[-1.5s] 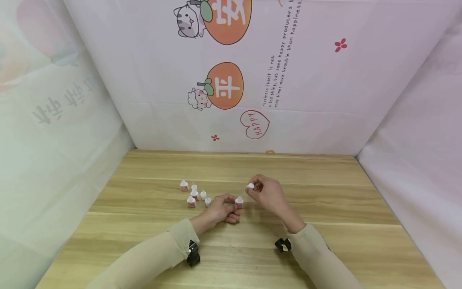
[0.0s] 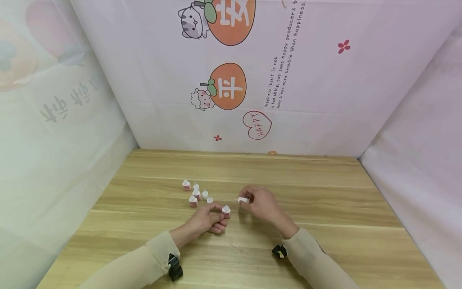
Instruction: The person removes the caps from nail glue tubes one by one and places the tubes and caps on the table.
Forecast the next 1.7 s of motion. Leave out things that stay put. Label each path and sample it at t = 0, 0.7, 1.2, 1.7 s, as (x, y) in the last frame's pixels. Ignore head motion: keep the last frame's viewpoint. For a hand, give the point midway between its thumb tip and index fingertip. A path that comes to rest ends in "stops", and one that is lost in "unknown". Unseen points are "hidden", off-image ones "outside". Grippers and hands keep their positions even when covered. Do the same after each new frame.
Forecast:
small pink nail glue bottle: (226, 212) (217, 215) (209, 212) (207, 211)
white glue cap with brush: (243, 200) (237, 205) (231, 206) (223, 207)
left hand: (229, 215) (220, 217) (212, 215) (211, 214)
right hand: (244, 201) (239, 206) (233, 206) (227, 208)

